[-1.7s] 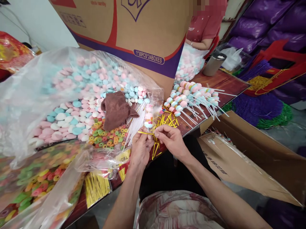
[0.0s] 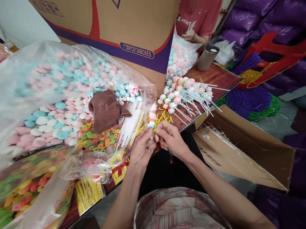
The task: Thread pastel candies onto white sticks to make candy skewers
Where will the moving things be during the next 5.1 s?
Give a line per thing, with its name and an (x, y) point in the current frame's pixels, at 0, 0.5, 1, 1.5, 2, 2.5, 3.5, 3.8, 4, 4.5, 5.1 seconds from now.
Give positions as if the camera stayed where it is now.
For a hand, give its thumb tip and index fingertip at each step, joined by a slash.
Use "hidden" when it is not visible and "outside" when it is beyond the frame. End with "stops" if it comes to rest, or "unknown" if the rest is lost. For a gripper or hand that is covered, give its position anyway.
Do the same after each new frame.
wrapped pastel candy skewer: (153, 116) (155, 115) (165, 123) (186, 120) hidden hidden hidden hidden hidden hidden hidden
gold twist tie: (155, 127) (157, 129) (165, 131) (187, 134) hidden hidden hidden hidden hidden hidden hidden
clear printed candy wrapper: hidden hidden hidden hidden (151, 106) (161, 116) (156, 122) (154, 120) (150, 119) (149, 117) (153, 121)
pastel candy skewer: hidden hidden hidden hidden hidden hidden hidden (168, 104) (168, 104) (172, 120) (166, 127)
left hand: (155, 128)/(152, 133) (158, 129)/(155, 131) (157, 125)/(166, 140) (186, 128)/(187, 128) (151, 105)/(151, 104) (158, 115)/(159, 116) (147, 118)/(143, 121) (139, 117)/(139, 119) (136, 117)/(138, 119) (136, 115)/(137, 118) (145, 114)/(144, 117)
right hand: (157, 129)/(159, 132) (161, 130)/(156, 134) (171, 127)/(170, 132) (189, 138)/(186, 142) (214, 122)/(211, 121) (167, 119)/(166, 121) (167, 118)/(171, 130) (179, 110)/(178, 111) (183, 113)/(179, 115) (192, 129)/(188, 130) (185, 133)/(182, 137)

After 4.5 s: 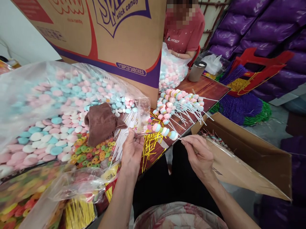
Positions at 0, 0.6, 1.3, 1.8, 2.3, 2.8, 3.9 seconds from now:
clear printed candy wrapper: (144, 129) (147, 134) (149, 138) (152, 139) (148, 138) (129, 139) (130, 133)
pastel candy skewer: (165, 132) (160, 139) (155, 141) (150, 137) (143, 132) (128, 138) (130, 133)
left hand: (131, 128)/(132, 130) (139, 127)/(138, 130) (140, 129)/(141, 132) (148, 132)/(152, 132) (154, 136)/(155, 137) (144, 150)/(147, 145) (133, 146)/(131, 150)
right hand: (184, 141)/(181, 141) (178, 145)/(176, 148) (173, 147)/(172, 153) (164, 148)/(159, 151) (161, 155)/(164, 164) (144, 156)/(147, 167) (148, 127)/(147, 125)

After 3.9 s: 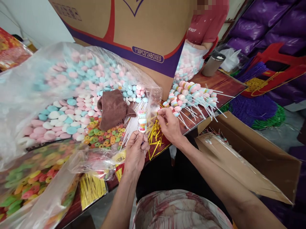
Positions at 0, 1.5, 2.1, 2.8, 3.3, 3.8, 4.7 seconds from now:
clear printed candy wrapper: (142, 119) (163, 122) (157, 117) (167, 148) (173, 122) hidden hidden
pastel candy skewer: (142, 120) (163, 122) (157, 118) (167, 148) (173, 123) hidden hidden
gold twist tie: (156, 121) (159, 134) (159, 132) (169, 130) (175, 139) hidden hidden
left hand: (145, 132)/(142, 136) (159, 132)/(159, 132) (159, 130)/(156, 134) unknown
right hand: (160, 116)/(159, 114) (162, 134)/(162, 133) (166, 134)/(160, 134) (173, 129)/(173, 133) (177, 142)/(175, 150) (224, 126)/(220, 125) (170, 138)/(166, 140)

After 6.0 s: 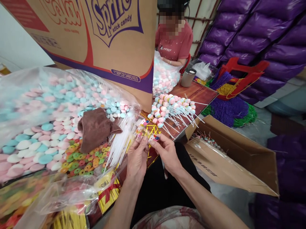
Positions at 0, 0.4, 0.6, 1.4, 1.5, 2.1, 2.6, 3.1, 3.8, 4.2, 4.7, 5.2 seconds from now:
clear printed candy wrapper: (147, 132) (146, 137) (145, 136) (133, 129) (133, 130) (136, 137) (143, 138) (145, 140) (141, 132) (140, 142) (138, 144) (137, 142)
pastel candy skewer: hidden (155, 120) (155, 120) (154, 137) (154, 137) (154, 140) (150, 139) (144, 140) (142, 135) (140, 145) (137, 144) (135, 142)
left hand: (148, 137)/(145, 135) (141, 136)/(138, 138) (134, 133)/(132, 137) (119, 128)/(121, 132) (121, 128)/(123, 131) (131, 128)/(130, 130) (135, 131)/(137, 133) (142, 132)/(146, 134) (143, 135)/(150, 137) (133, 128)/(138, 134) (132, 132)/(139, 138) (134, 132)/(140, 137)
right hand: (151, 140)/(152, 143) (154, 136)/(159, 147) (162, 128)/(163, 134) (172, 143)/(170, 146) (173, 143)/(170, 145) (176, 141)/(172, 142) (169, 145)/(164, 147) (162, 148)/(157, 151) (152, 148)/(146, 146) (153, 152)/(147, 155) (151, 155)/(146, 151) (147, 153)/(143, 153)

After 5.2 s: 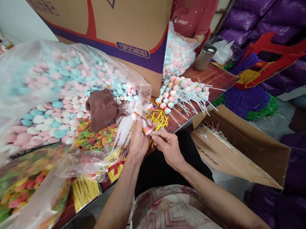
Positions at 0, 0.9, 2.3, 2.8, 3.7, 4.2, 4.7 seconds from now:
clear printed candy wrapper: (143, 124) (143, 114) (146, 122) (138, 121) (119, 125) (124, 121) (124, 122)
pastel candy skewer: (142, 123) (141, 111) (145, 119) (136, 120) (119, 125) (124, 121) (124, 122)
left hand: (140, 114)/(146, 119) (150, 121)/(151, 122) (140, 122)/(145, 126) (150, 126)/(152, 127) (122, 138)/(122, 139) (126, 133)/(124, 136) (127, 134)/(124, 135)
right hand: (153, 135)/(148, 136) (153, 134)/(153, 141) (153, 136)/(150, 137) (153, 138)/(155, 148) (145, 142)/(143, 143) (150, 129)/(149, 131) (148, 130)/(147, 132)

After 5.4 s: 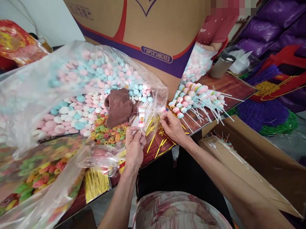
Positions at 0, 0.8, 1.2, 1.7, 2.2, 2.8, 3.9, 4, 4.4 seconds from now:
clear printed candy wrapper: (142, 118) (152, 111) (156, 112) (162, 116) (159, 114) (163, 150) hidden hidden hidden
pastel candy skewer: (142, 118) (152, 111) (156, 112) (162, 116) (159, 115) (163, 150) hidden hidden hidden
gold twist tie: (159, 123) (150, 126) (149, 125) (158, 130) (160, 127) (172, 128) hidden hidden hidden
left hand: (145, 130)/(138, 130) (155, 127)/(149, 126) (155, 124)/(152, 128) (159, 126)/(157, 130) (161, 128)/(158, 129) (158, 123)/(171, 131) (167, 107)/(169, 108) (164, 107)/(163, 105) (161, 102)/(161, 105)
right hand: (162, 120)/(162, 119) (156, 123)/(157, 123) (157, 126)/(158, 130) (162, 129)/(166, 133) (168, 130)/(159, 132) (175, 128)/(173, 133) (193, 124)/(189, 123) (189, 123)/(186, 121) (187, 123)/(185, 121)

